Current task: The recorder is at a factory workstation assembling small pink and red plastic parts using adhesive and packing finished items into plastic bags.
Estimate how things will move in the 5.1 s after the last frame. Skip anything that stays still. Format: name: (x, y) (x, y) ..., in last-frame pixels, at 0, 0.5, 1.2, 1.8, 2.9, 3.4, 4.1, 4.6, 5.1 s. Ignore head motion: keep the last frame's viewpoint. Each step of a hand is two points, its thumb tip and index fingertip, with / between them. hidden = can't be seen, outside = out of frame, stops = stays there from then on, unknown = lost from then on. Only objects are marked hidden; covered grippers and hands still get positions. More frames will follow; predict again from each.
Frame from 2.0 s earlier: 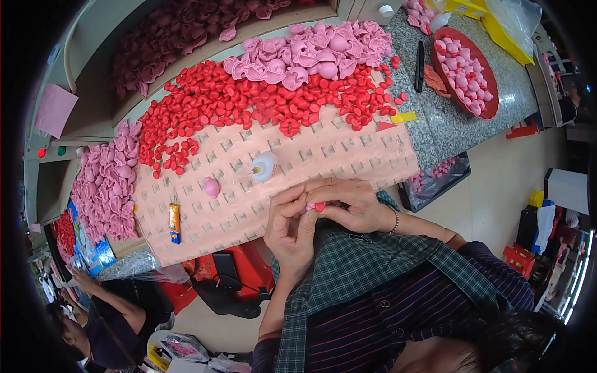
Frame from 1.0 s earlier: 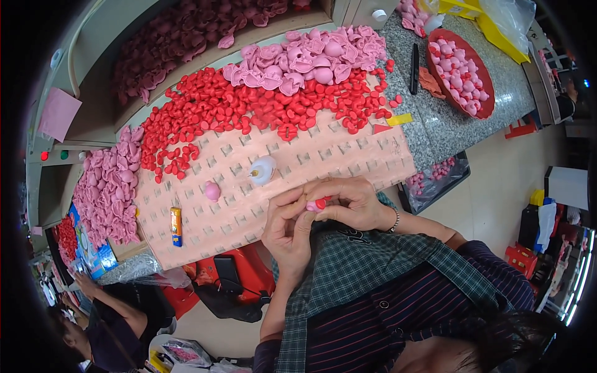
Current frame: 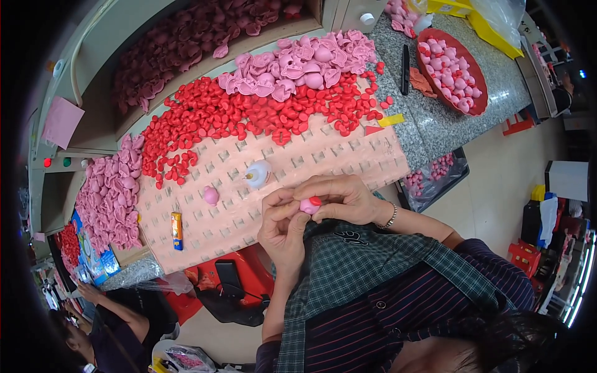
assembled pink and red plastic toy: (311, 204) (310, 204) (311, 204) (310, 203) (331, 181) (470, 64) hidden hidden hidden
pink plastic half shell: hidden hidden hidden hidden hidden hidden hidden (360, 113) (327, 190)
left hand: (305, 214)/(297, 205) (309, 215)/(297, 200) (311, 214)/(303, 204) (310, 213)/(302, 203) (298, 208)/(294, 195) (299, 206)/(297, 199) (304, 208)/(303, 201) (200, 189)/(197, 188) (208, 177)/(200, 179)
right hand: (315, 214)/(296, 196) (315, 217)/(304, 193) (313, 214)/(302, 194) (314, 214)/(302, 194) (336, 195)/(327, 167) (464, 60)/(477, 50) (367, 62)/(362, 47) (364, 116)/(356, 103) (329, 195)/(319, 186)

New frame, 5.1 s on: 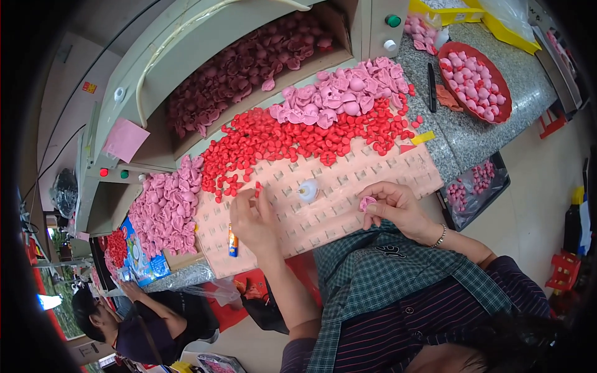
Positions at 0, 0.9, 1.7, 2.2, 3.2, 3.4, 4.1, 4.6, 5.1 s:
pink plastic half shell: (368, 203) (343, 215) (342, 222) (341, 228) (346, 215) (344, 215) (343, 227) stops
small red plastic piece: (258, 188) (330, 223) (331, 225) (330, 229) (337, 223) (335, 223) (334, 234) (334, 239) (333, 232)
left hand: (263, 193)/(256, 195) (333, 227)/(328, 217) (330, 228)/(329, 214) (329, 230)/(337, 222) (343, 229)/(335, 221) (341, 229)/(334, 223) (338, 234)/(330, 226) (341, 237)/(332, 225) (335, 236)/(326, 220)
right hand: (369, 207)/(361, 200) (346, 214)/(337, 210) (346, 226)/(337, 210) (346, 227)/(337, 216) (351, 221)/(341, 218) (348, 224)/(339, 221) (348, 236)/(340, 225) (347, 240)/(343, 231) (351, 239)/(337, 223)

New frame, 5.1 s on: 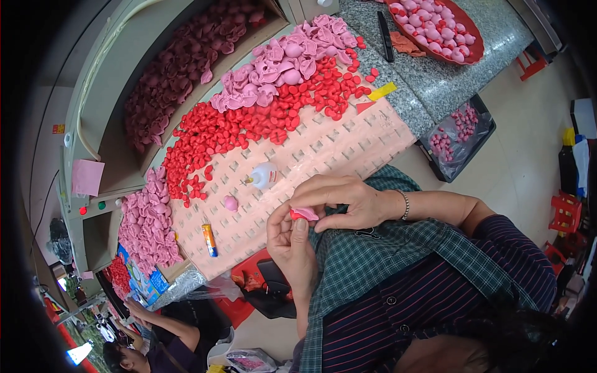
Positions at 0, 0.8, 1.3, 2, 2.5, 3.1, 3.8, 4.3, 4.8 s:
pink plastic half shell: (307, 213) (311, 216) (312, 214) (312, 210) (310, 202) (316, 172) (312, 163) (307, 167) (303, 172)
small red plastic piece: (298, 215) (300, 217) (302, 216) (304, 214) (307, 210) (322, 181) (318, 173) (312, 178) (310, 183)
white glue bottle with yellow nozzle: (263, 175) (263, 175) (263, 175) (263, 175) (263, 175) (263, 175) (269, 202) (257, 212) (263, 219)
left hand: (301, 219)/(290, 203) (301, 219)/(292, 205) (301, 218)/(296, 203) (301, 217)/(299, 202) (302, 216)/(298, 200) (274, 189)/(242, 187) (267, 210)/(264, 187) (242, 222)/(247, 194) (255, 219)/(259, 207)
right hand: (318, 219)/(297, 206) (316, 224)/(296, 211) (317, 221)/(297, 208) (320, 217)/(296, 202) (320, 211)/(298, 196) (330, 165)/(300, 165) (327, 155)/(299, 155) (321, 161)/(295, 161) (317, 165)/(291, 166)

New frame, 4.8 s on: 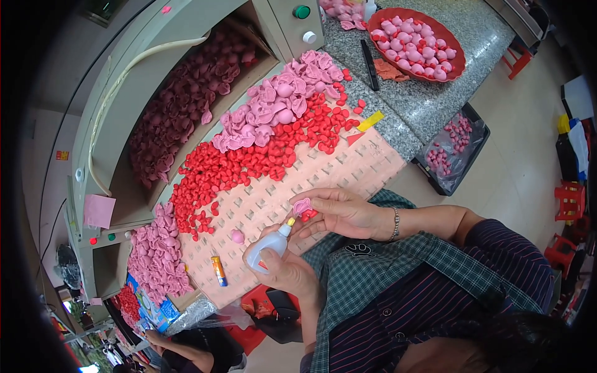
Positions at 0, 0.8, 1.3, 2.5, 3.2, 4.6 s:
pink plastic half shell: (302, 205) (301, 209) (301, 212) (304, 217) (302, 216) (304, 212)
left hand: (261, 251)/(264, 239) (264, 248)/(261, 238) (262, 246)/(260, 239) (258, 247)/(257, 241) (259, 251)/(257, 245) (264, 253)/(261, 251)
right hand: (314, 198)/(291, 200) (312, 204)/(291, 205) (312, 207)/(292, 208) (313, 206)/(300, 218) (314, 211)/(295, 212) (315, 209)/(294, 207)

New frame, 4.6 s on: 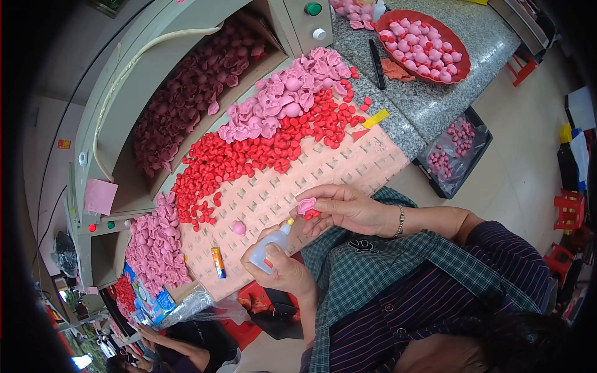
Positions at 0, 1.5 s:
right hand: (319, 203)/(298, 200) (321, 194)/(299, 186)

